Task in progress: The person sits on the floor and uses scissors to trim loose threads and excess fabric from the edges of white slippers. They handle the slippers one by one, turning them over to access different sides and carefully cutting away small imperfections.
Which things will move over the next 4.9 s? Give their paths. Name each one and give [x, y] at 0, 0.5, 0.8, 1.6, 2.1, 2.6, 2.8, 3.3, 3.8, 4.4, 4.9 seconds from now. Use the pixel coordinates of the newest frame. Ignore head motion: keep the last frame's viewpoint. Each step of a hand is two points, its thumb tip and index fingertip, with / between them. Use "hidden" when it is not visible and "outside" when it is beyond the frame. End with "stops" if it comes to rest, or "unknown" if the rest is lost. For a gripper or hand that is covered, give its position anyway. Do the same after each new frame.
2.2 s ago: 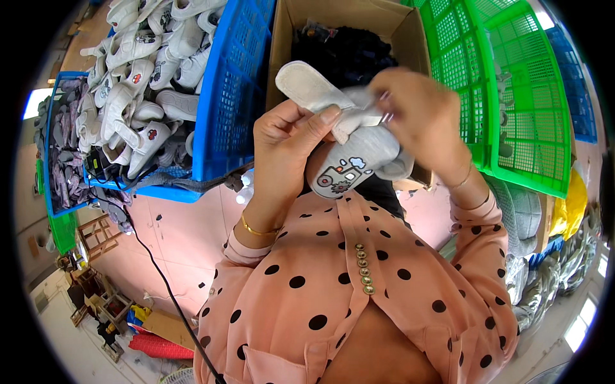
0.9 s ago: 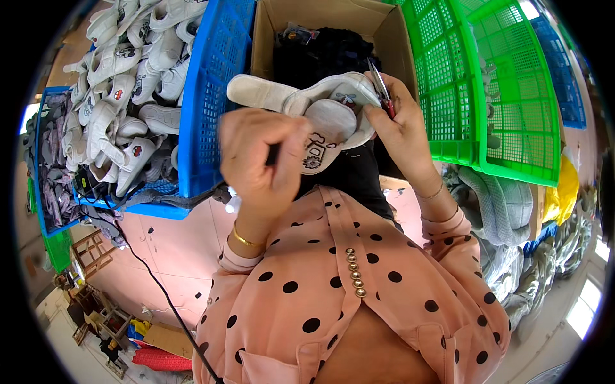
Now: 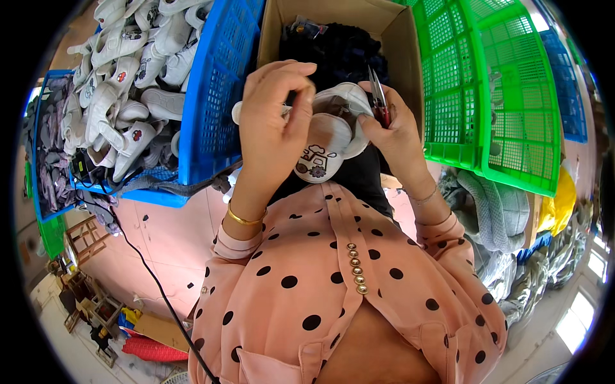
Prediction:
white child's slipper with tractor print and strap: [332, 130] [334, 186] [338, 192] [340, 188] [339, 184] [340, 184] [341, 185] [325, 187] [337, 185] [326, 195] [333, 192]
small thread scissors with dark red handles: [380, 101] [368, 145] [359, 154] [359, 168] [353, 165] [345, 162] [342, 162] [350, 155] [346, 159] [353, 164] [359, 163]
left hand: [314, 95]/[313, 84] [341, 156]/[347, 149] [337, 171]/[339, 167] [340, 174]/[339, 167] [333, 170]/[332, 166] [331, 171]/[329, 167] [334, 172]/[331, 168] [310, 176]/[309, 161] [338, 197]/[325, 199] [321, 177]/[326, 167] [334, 174]/[337, 166]
right hand: [359, 117]/[363, 88] [354, 163]/[353, 146] [349, 172]/[351, 154] [369, 173]/[383, 166] [372, 166]/[376, 162] [366, 157]/[371, 160] [365, 159]/[368, 160] [333, 166]/[352, 150] [348, 170]/[350, 157] [348, 172]/[354, 168] [355, 170]/[360, 171]

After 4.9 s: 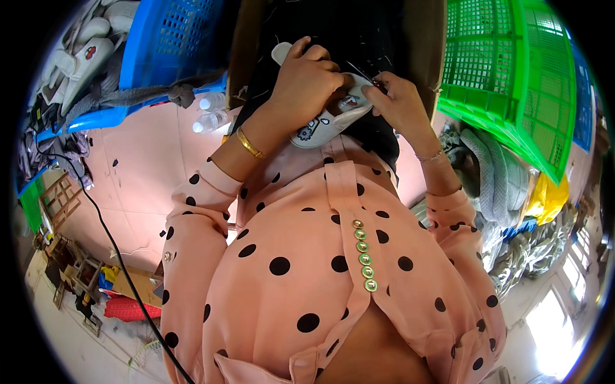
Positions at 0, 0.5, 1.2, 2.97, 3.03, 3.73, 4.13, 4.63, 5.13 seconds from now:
white child's slipper with tractor print and strap: [334, 113] [333, 119] [336, 122] stops
small thread scissors with dark red handles: [373, 82] [374, 86] [374, 85] [364, 90] [363, 89] [367, 99] [364, 96] [360, 94] [391, 91]
left hand: [337, 91]/[343, 80] [319, 98]/[317, 96] [334, 100]/[336, 92] [344, 100]/[344, 94] [344, 101]/[344, 95] [337, 105]/[340, 103] [334, 106]/[338, 102] [333, 106]/[338, 102] [329, 78]/[329, 80]
right hand: [367, 88]/[372, 92] [367, 94]/[372, 92] [368, 92]/[371, 90] [394, 105]/[393, 105] [393, 105]/[392, 106] [397, 114]/[394, 108] [394, 112]/[393, 107] [389, 107]/[387, 103] [375, 103]/[393, 92]

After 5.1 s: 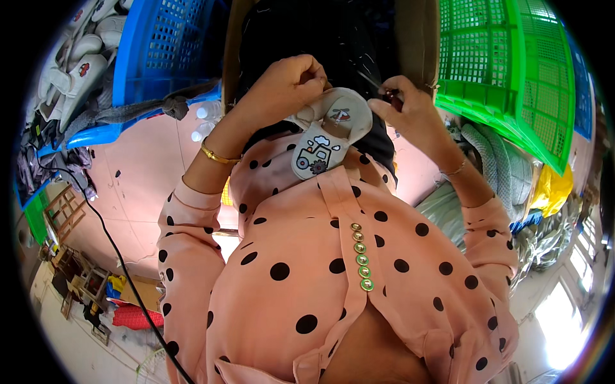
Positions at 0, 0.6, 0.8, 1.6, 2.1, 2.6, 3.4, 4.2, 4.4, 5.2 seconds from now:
white child's slipper with tractor print and strap: [332, 131] [330, 132] [328, 133] [328, 152] [329, 152] [330, 152] [331, 150] [333, 128] [354, 101] [385, 59]
small thread scissors with dark red handles: [383, 90] [365, 89] [368, 92] [377, 113] [374, 114] [374, 114] [390, 92] [375, 88] [409, 71] [438, 50]
left hand: [320, 82]/[320, 83] [339, 94]/[344, 85] [338, 94]/[341, 86] [336, 112]/[335, 107] [337, 111]/[335, 108] [340, 110]/[337, 107] [342, 108]/[338, 105] [283, 81]/[278, 80] [221, 11]/outside outside
right hand: [368, 104]/[386, 91] [358, 99]/[363, 100] [356, 101]/[358, 103] [378, 126]/[405, 114] [379, 124]/[403, 113] [381, 123]/[404, 115] [379, 113]/[398, 101] [372, 99]/[378, 90] [397, 80]/[405, 73] [426, 58]/[441, 41]

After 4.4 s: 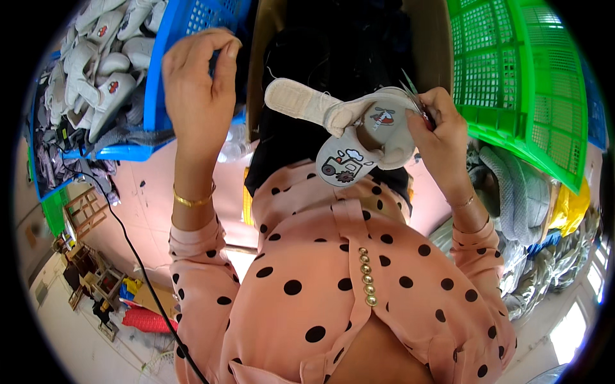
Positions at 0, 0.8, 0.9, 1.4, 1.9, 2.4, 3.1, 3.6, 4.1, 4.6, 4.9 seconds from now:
white child's slipper with tractor print and strap: [367, 134] [395, 95] [399, 89] [427, 87] [445, 59] [445, 45] [350, 99] [347, 123] [350, 112] [351, 102] [345, 112]
small thread scissors with dark red handles: [419, 104] [445, 82] [452, 82] [490, 87] [506, 74] [501, 62] [379, 114] [374, 108] [377, 109] [389, 103] [390, 116]
left hand: [243, 50]/[238, 38] [240, 15]/[243, 11] [227, 12]/outside outside [425, 38]/[415, 22] [408, 51]/[432, 33] [351, 135]/[350, 125] [334, 149]/[338, 132] [341, 139]/[346, 124] [346, 126]/[354, 116] [346, 150]/[357, 139]
right hand: [408, 113]/[415, 106] [434, 91]/[447, 73] [441, 89]/[455, 71] [477, 85]/[489, 76] [491, 60]/[497, 61] [481, 48]/[496, 45] [363, 116]/[375, 111] [363, 121]/[364, 125] [370, 122]/[366, 126] [378, 114]/[376, 122] [380, 128]/[378, 134]

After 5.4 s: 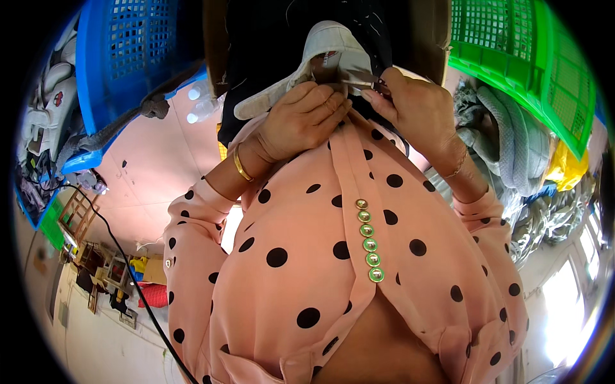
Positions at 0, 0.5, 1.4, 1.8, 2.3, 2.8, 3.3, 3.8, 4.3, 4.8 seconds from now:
white child's slipper with tractor print and strap: [329, 67] [332, 70] [326, 74] [325, 74] [325, 73] [326, 73] [330, 59] [316, 22] [307, 1] [361, 8]
small thread scissors with dark red handles: [370, 84] [361, 83] [352, 83] [352, 85] [366, 74] [363, 73] [385, 53] [401, 23] outside outside
left hand: [331, 117]/[345, 102] [333, 119]/[349, 106] [327, 123]/[343, 109] [326, 124]/[342, 109] [326, 123]/[341, 108] [321, 82]/[325, 74] [323, 81]/[325, 66] [328, 69]/[338, 61] outside outside
right hand: [366, 92]/[393, 91] [362, 94]/[387, 98] [360, 95]/[380, 88] [361, 96]/[384, 94] [372, 84]/[388, 83] [349, 84]/[354, 93] [366, 65]/[368, 79] [367, 37]/[375, 63] outside/[392, 21] outside

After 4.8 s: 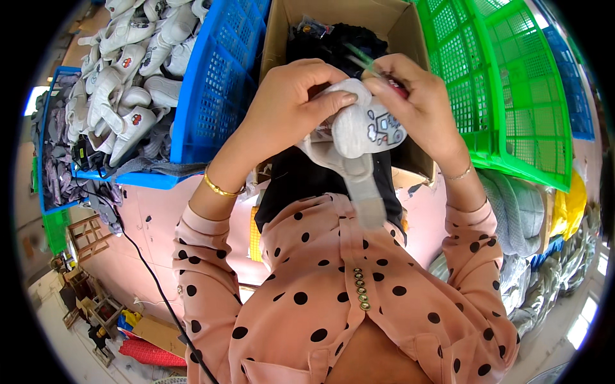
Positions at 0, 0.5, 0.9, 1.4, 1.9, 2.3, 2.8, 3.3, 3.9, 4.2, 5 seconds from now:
white child's slipper with tractor print and strap: [354, 127] [359, 143] [367, 147] [372, 154] [372, 155] [373, 158] [372, 143] [382, 127] [387, 26] [356, 23] [327, 36]
small thread scissors with dark red handles: [382, 75] [395, 96] [398, 97] [399, 100] [407, 103] [405, 106] [445, 64] [423, 89] [459, 73] [436, 82] [377, 69]
left hand: [345, 101]/[344, 88] [343, 90]/[350, 89] [348, 90]/[357, 88] [353, 93]/[363, 94] [350, 97]/[363, 96] [350, 99]/[363, 98] [356, 106]/[360, 99] [357, 117]/[356, 99] [285, 54]/[302, 35] [325, 55]/[321, 30] [321, 53]/[328, 47]
right hand: [366, 92]/[380, 79] [386, 115]/[419, 102] [394, 112]/[430, 108] [400, 113]/[438, 113] [402, 120]/[431, 103] [402, 124]/[437, 108] [436, 85]/[437, 84] [407, 105]/[402, 110] [428, 62]/[452, 35] [408, 62]/[430, 32] [384, 60]/[400, 18]

